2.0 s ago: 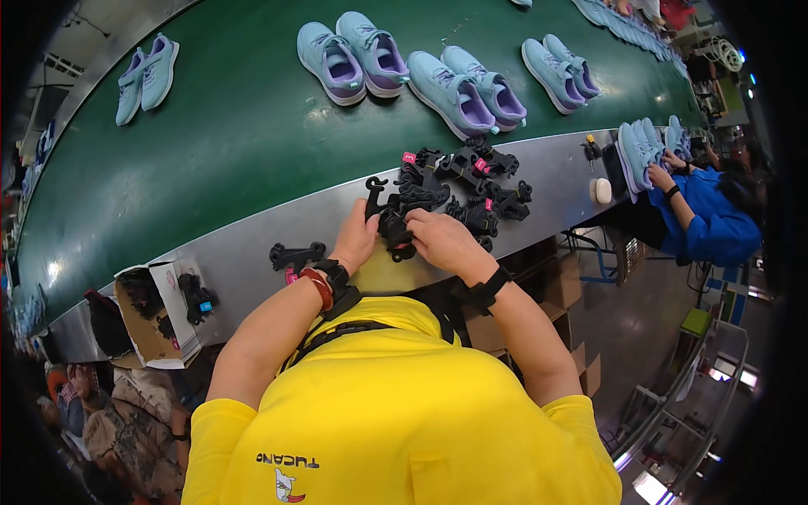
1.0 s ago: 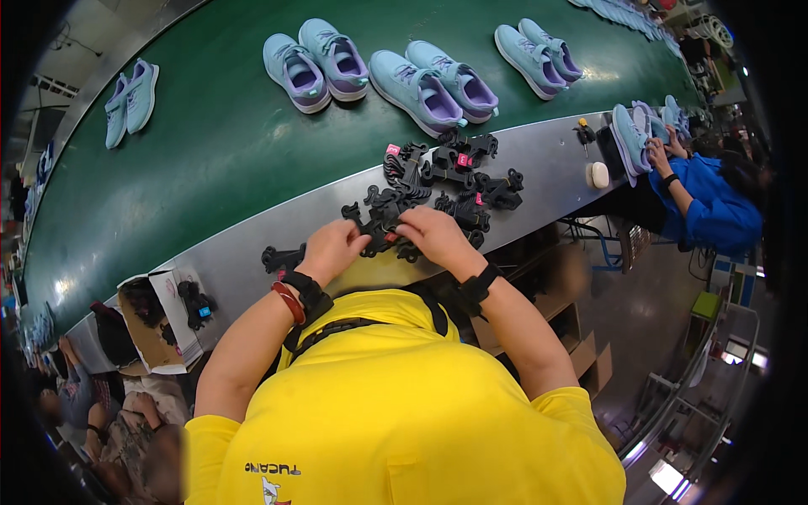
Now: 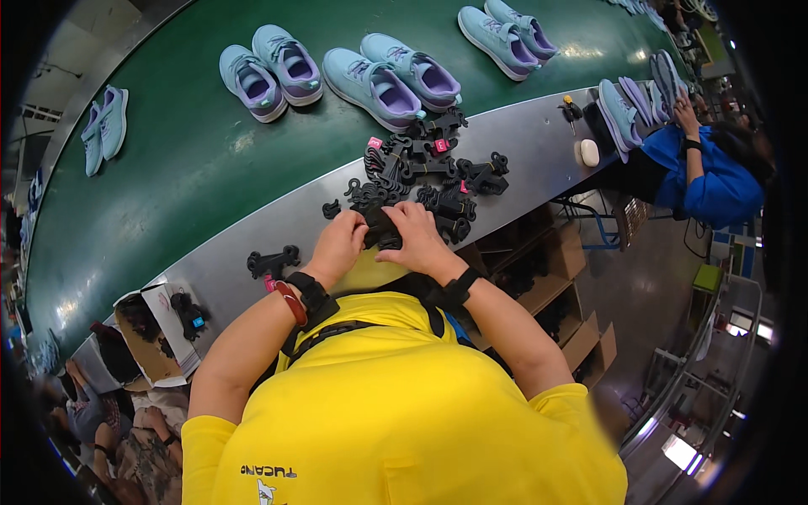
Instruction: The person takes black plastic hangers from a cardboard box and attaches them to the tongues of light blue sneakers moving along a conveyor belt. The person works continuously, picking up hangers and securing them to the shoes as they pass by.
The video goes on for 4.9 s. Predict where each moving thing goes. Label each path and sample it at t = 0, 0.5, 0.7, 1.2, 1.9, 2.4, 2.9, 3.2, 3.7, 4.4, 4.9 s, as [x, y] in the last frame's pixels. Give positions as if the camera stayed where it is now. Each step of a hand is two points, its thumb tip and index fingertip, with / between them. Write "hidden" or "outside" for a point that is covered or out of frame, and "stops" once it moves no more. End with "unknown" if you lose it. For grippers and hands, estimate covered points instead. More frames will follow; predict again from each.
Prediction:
bunch of black plastic hangers: [379, 220] [370, 218] [371, 211] [386, 210] [390, 184] stops
light blue left sneaker: [252, 83] [252, 83] [252, 83] [252, 83] [252, 83] [234, 80] [233, 85] [229, 88] [227, 92] [221, 103] [223, 108]
light blue right sneaker: [288, 64] [288, 64] [288, 64] [288, 64] [288, 64] [288, 64] [288, 64] [288, 64] [288, 64] [288, 64] [271, 75]
black hanger with pink tag: hidden hidden hidden [319, 203] [277, 259] [277, 182] [260, 131] [261, 135] [264, 134] [238, 146] [242, 140]
left hand: [365, 229]/[362, 226] [353, 223]/[352, 225] [352, 218]/[352, 222] [313, 225]/[316, 224] [280, 291]/[279, 284] [249, 121]/[250, 104] [253, 128]/[255, 119] [253, 134]/[255, 124] [253, 134]/[255, 125] [234, 166]/[242, 139] [228, 165]/[244, 147]
right hand: [382, 252]/[384, 213] [378, 238]/[386, 208] [385, 224]/[399, 200] [408, 214]/[418, 201] [304, 266]/[296, 252] [288, 198]/[294, 198] [275, 144]/[276, 139] [274, 152]/[277, 145] [276, 153]/[277, 146] [262, 134]/[258, 125] [282, 127]/[282, 115]

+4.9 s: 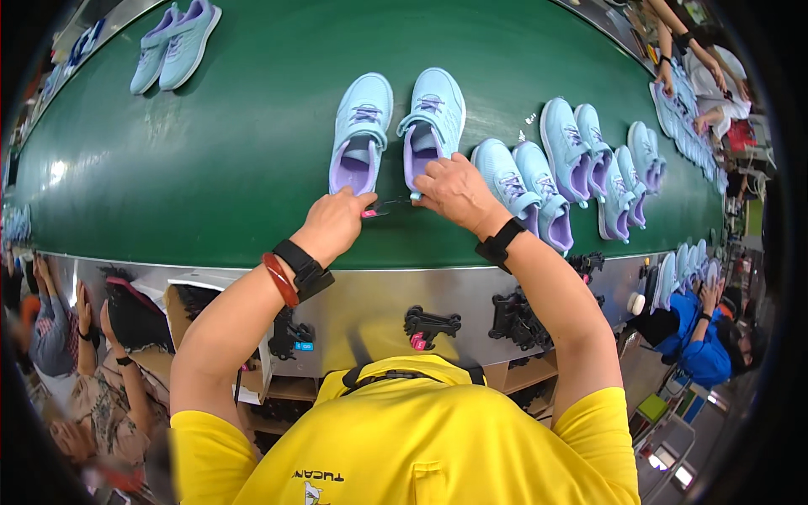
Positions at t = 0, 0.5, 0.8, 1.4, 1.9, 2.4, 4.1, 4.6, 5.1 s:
light blue right sneaker: [433, 128] [424, 128] [402, 133] stops
light blue left sneaker: [505, 183] [505, 183] [505, 183] [495, 188] [480, 143] [477, 140] [479, 142] [470, 142] [469, 142]
light blue right sneaker: [544, 194] [544, 194] [544, 194] [535, 177] [518, 155] [518, 155] [518, 155] [511, 146] [521, 148]
black hanger with pink tag: [385, 206] [381, 207] [359, 221] stops
black hanger with pink tag: hidden hidden hidden hidden hidden [460, 321] [485, 233] [487, 213] [486, 212]
left hand: [348, 212]/[372, 198] [353, 211]/[371, 200] [328, 221]/[354, 202] [357, 244]/[381, 228] [449, 206]/[473, 179] [467, 204]/[474, 194] [463, 217]/[489, 202] [450, 216]/[469, 202] [453, 212]/[464, 202]
right hand: [424, 200]/[431, 189] [415, 201]/[414, 193] [407, 196]/[410, 175] [520, 203]/[528, 177] [474, 305]/[476, 293] [472, 320]/[473, 315] [514, 214]/[508, 210] [514, 213]/[521, 202] [510, 214]/[519, 206]

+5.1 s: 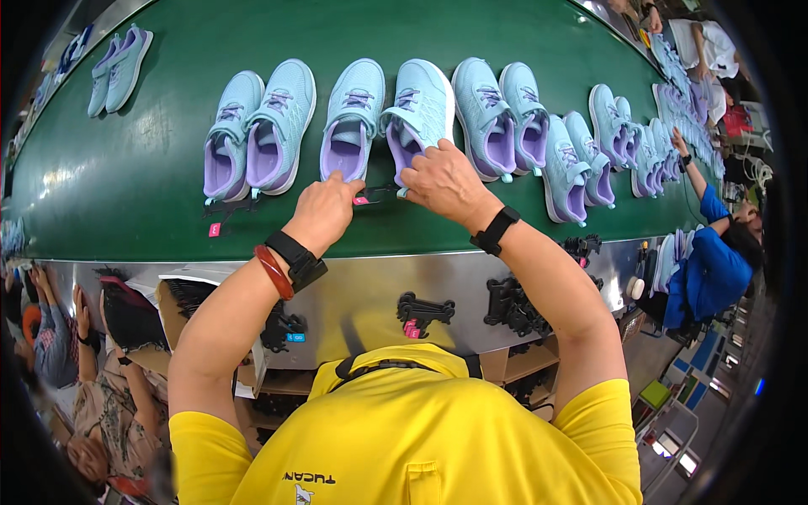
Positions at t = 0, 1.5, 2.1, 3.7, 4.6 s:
light blue right sneaker: [420, 119] [407, 131] stops
light blue left sneaker: [484, 119] [481, 117] [482, 118] [467, 117] [465, 118]
light blue right sneaker: [525, 117] [525, 117] [525, 117] [508, 123] [506, 126]
black hanger with pink tag: [380, 193] [365, 212] stops
black hanger with pink tag: hidden [494, 240] [477, 220] [486, 192] [483, 193]
left hand: [340, 196]/[358, 185] [473, 183]/[481, 175] [467, 181]/[475, 174] [455, 191]/[481, 174] [545, 223]/[551, 215]
right hand: [410, 194]/[418, 184] [490, 249]/[489, 255] [479, 218]/[485, 233] [511, 179]/[514, 164] [531, 281]/[529, 272]

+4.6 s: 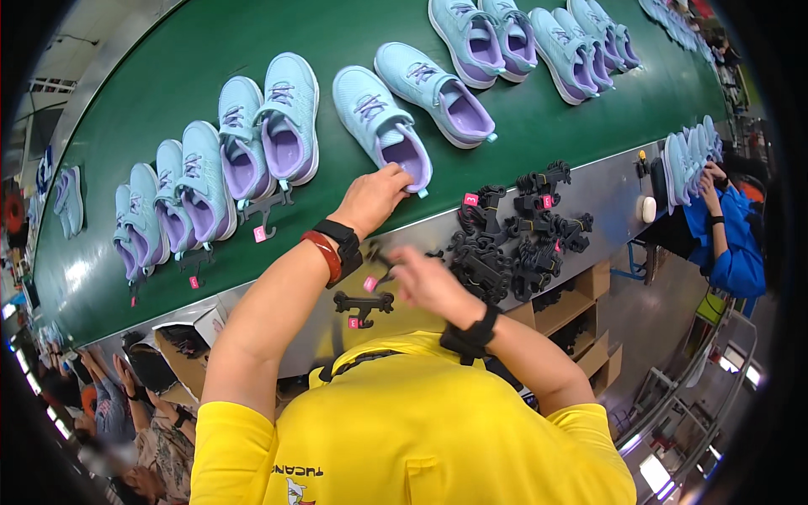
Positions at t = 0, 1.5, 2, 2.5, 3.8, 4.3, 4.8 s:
light blue left sneaker: [381, 129] [352, 117] [351, 117] [352, 118] [329, 119] stops
light blue right sneaker: [434, 93] [425, 107] [417, 101] [418, 99] [373, 106] stops
light blue left sneaker: [465, 39] [465, 39] [465, 39] [465, 39] [461, 40] [445, 54] [443, 65]
black hanger with pink tag: [381, 266] [395, 184] [395, 181] [395, 179] hidden hidden [368, 193]
black hanger with pink tag: hidden hidden hidden hidden [466, 215] [493, 146] [501, 125]
left hand: [403, 195]/[408, 182] [362, 200]/[381, 173] [362, 197]/[380, 174] [367, 193]/[381, 179] [460, 84]/[464, 81] [459, 112]/[463, 108] [472, 134]/[484, 111]
right hand: [395, 274]/[395, 262] [456, 169]/[451, 152] [428, 174]/[431, 163] [431, 171]/[428, 163] [470, 224]/[465, 211] [494, 147]/[484, 135] [517, 96]/[512, 77]

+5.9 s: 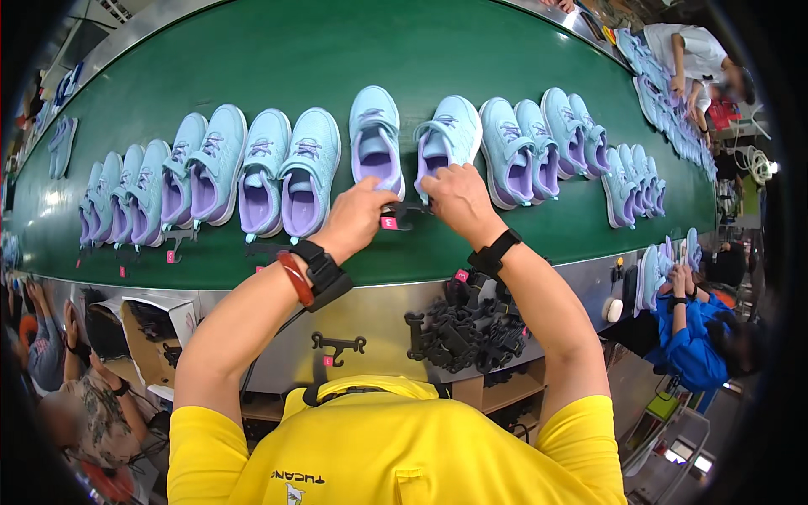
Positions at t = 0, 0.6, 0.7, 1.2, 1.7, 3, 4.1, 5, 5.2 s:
light blue left sneaker: [376, 141] [372, 147] [372, 147] [372, 147] [362, 126] [496, 353] [497, 283] [345, 130] [350, 136]
light blue right sneaker: [448, 141] [422, 150] [422, 150] [422, 150] [412, 146] outside outside [405, 166] [404, 165]
black hanger with pink tag: [404, 212] [404, 245] stops
black hanger with pink tag: [338, 346] [338, 346] [338, 346] [338, 346] [338, 346] [338, 346] [338, 346] [338, 346] [390, 339]
left hand: [376, 210]/[392, 200] [335, 274]/[353, 261] [331, 299]/[346, 289] [335, 292]/[346, 286] [398, 169]/[362, 161] [238, 466]/[335, 392] [312, 421]/[371, 300] [357, 173]/[346, 166] [352, 176]/[346, 163]
right hand: [435, 201]/[431, 190] [375, 335]/[373, 328] [362, 355]/[359, 349] [362, 380]/[363, 371] [447, 381]/[449, 370] [340, 454]/outside [385, 475]/outside [415, 343]/[417, 315] [395, 347]/[392, 323]

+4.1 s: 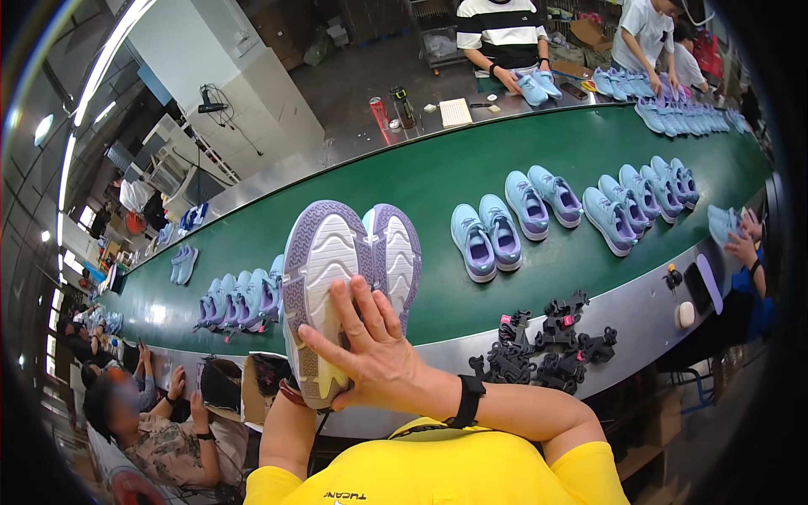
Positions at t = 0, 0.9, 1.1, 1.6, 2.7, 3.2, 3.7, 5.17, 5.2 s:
light blue left sneaker: [393, 263] [377, 253] [382, 257] [378, 266] stops
light blue right sneaker: [326, 300] [408, 262] stops
light blue left sneaker: [473, 242] [473, 242] [473, 242] [455, 239] [450, 240] [444, 247] [442, 248] [512, 218] [512, 218]
light blue right sneaker: [501, 231] [501, 231] [501, 231] [501, 231] [501, 231] [479, 235] [476, 234] [541, 210] [541, 210]
black hanger with pink tag: [402, 397] [402, 397] [419, 398] [437, 367] [469, 301] [470, 293] [471, 286] hidden hidden
left hand: [300, 312]/[332, 267] [389, 279]/[384, 277] [388, 281]/[384, 275] [457, 279]/[462, 269] [461, 297]/[475, 279] [451, 290]/[459, 288] [449, 293]/[460, 287] [535, 320]/[536, 303] [538, 321]/[539, 303]
right hand: [341, 403]/[298, 328] [443, 395]/[440, 370] [429, 403]/[424, 382] [448, 365]/[445, 357] [472, 283]/[469, 293] [497, 278]/[493, 270] [486, 280]/[487, 271] [601, 346]/[605, 333] [604, 340]/[607, 325]

